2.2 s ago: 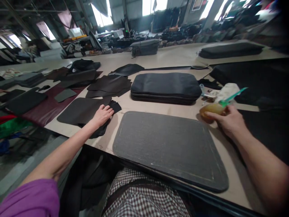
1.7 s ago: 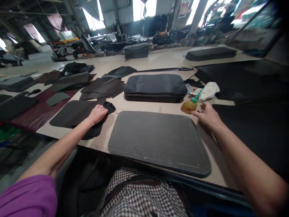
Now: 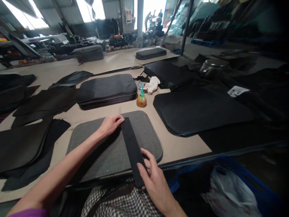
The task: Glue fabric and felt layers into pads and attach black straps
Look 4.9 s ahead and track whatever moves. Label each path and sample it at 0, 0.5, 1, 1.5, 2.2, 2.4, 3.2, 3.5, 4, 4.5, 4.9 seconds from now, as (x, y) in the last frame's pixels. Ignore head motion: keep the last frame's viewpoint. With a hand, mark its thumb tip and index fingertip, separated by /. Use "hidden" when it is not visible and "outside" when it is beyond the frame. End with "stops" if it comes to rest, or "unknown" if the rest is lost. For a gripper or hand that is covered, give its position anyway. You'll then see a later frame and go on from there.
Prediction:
black strap: (133, 149) (131, 139) (131, 139) (129, 138) stops
black strap: hidden hidden hidden hidden hidden (59, 127) (22, 129) (69, 160) (93, 194) (92, 160) (93, 147)
left hand: (124, 120)/(123, 123) (125, 114)/(124, 115) (124, 115)/(126, 117) (128, 120)/(126, 118) (48, 139)/(54, 139) (53, 136)/(54, 141) (3, 134)/(15, 132) (48, 179)/(62, 169) (75, 160)/(86, 156) (85, 127)/(86, 129) (92, 121)/(91, 123)
right hand: (139, 165)/(139, 150) (138, 156)/(137, 151) (137, 158)/(140, 156) (137, 160)/(138, 157) (132, 162)/(134, 155) unknown

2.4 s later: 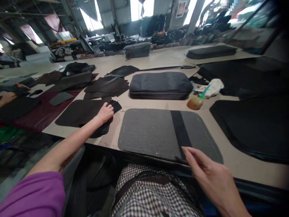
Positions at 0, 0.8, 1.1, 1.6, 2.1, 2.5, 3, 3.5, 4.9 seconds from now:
black strap: (115, 107) (113, 99) (144, 132) (159, 162) (145, 137) (144, 128) (143, 129) (142, 128) (145, 131)
left hand: (112, 112)/(111, 116) (108, 99)/(109, 100) (140, 136)/(139, 135) (148, 132)/(148, 133) (140, 112)/(139, 114) (142, 109)/(140, 110) (142, 109)/(140, 110) (143, 110)/(142, 112) (132, 106)/(133, 107)

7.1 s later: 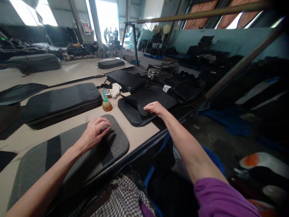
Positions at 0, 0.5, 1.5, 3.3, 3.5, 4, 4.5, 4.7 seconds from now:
black fabric sheet with printed lettering: (148, 101) (148, 102) (143, 107) (158, 66) (133, 77) (69, 147) (77, 156) (77, 157)
left hand: (110, 128)/(111, 127) (136, 107)/(133, 111) (135, 112)/(130, 112) (117, 75)/(116, 73) (72, 83)/(73, 80) (14, 174)/(1, 181) (23, 181)/(13, 183) (22, 183)/(12, 185)
right hand: (144, 109)/(144, 109) (143, 110)/(142, 111) (147, 112)/(147, 113) (201, 69)/(195, 73) (169, 83)/(170, 83) (115, 129)/(119, 128) (118, 133)/(120, 128) (118, 133)/(120, 128)

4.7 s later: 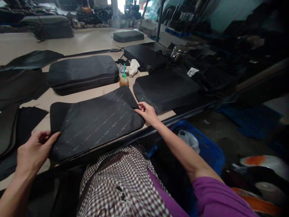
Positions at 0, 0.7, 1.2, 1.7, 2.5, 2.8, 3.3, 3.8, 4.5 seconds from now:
black fabric sheet with printed lettering: (97, 124) (97, 123) (97, 123) (107, 119) (105, 119) (99, 121) (101, 121) (105, 119) (105, 119)
left hand: (58, 133)/(51, 134) (59, 136)/(52, 136) (58, 135)/(52, 136) (55, 134)/(51, 139) (57, 136)/(52, 141) (56, 136)/(51, 131) (71, 131)/(67, 118) (70, 124)/(65, 112) (77, 117)/(72, 108)

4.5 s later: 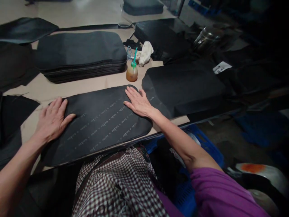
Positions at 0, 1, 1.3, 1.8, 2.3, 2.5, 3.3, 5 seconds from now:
left hand: (72, 114)/(66, 101) (71, 114)/(66, 101) (71, 113)/(66, 101) (70, 114)/(65, 102) (72, 114)/(67, 101) (79, 113)/(69, 100) (74, 126)/(67, 113) outside
right hand: (125, 102)/(125, 91) (154, 135)/(149, 132) (148, 131)/(143, 124) (155, 126)/(151, 118) (131, 127)/(131, 110) (130, 129)/(129, 113) (91, 122)/(96, 104) (129, 113)/(130, 99)

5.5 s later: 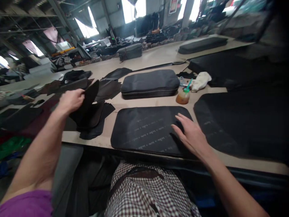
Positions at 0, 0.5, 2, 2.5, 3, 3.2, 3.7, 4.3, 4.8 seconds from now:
glue squeeze bottle with green nozzle: (183, 96) (183, 96) (183, 96) (183, 96) (183, 93) (183, 92) (191, 88) (134, 126) (174, 110)
dark rounded felt sheet: (86, 101) (128, 104) (150, 128) stops
left hand: (83, 95)/(82, 94) (92, 96)/(86, 90) (118, 127)/(112, 130) (131, 128)/(131, 118) (144, 136)/(147, 124) (145, 136)/(146, 125) (143, 132)/(144, 122) (148, 140)/(146, 128) (138, 132)/(141, 126)
right hand: (173, 126)/(174, 117) (185, 110)/(173, 112) (186, 123)/(191, 114) (185, 109)/(192, 101) unknown

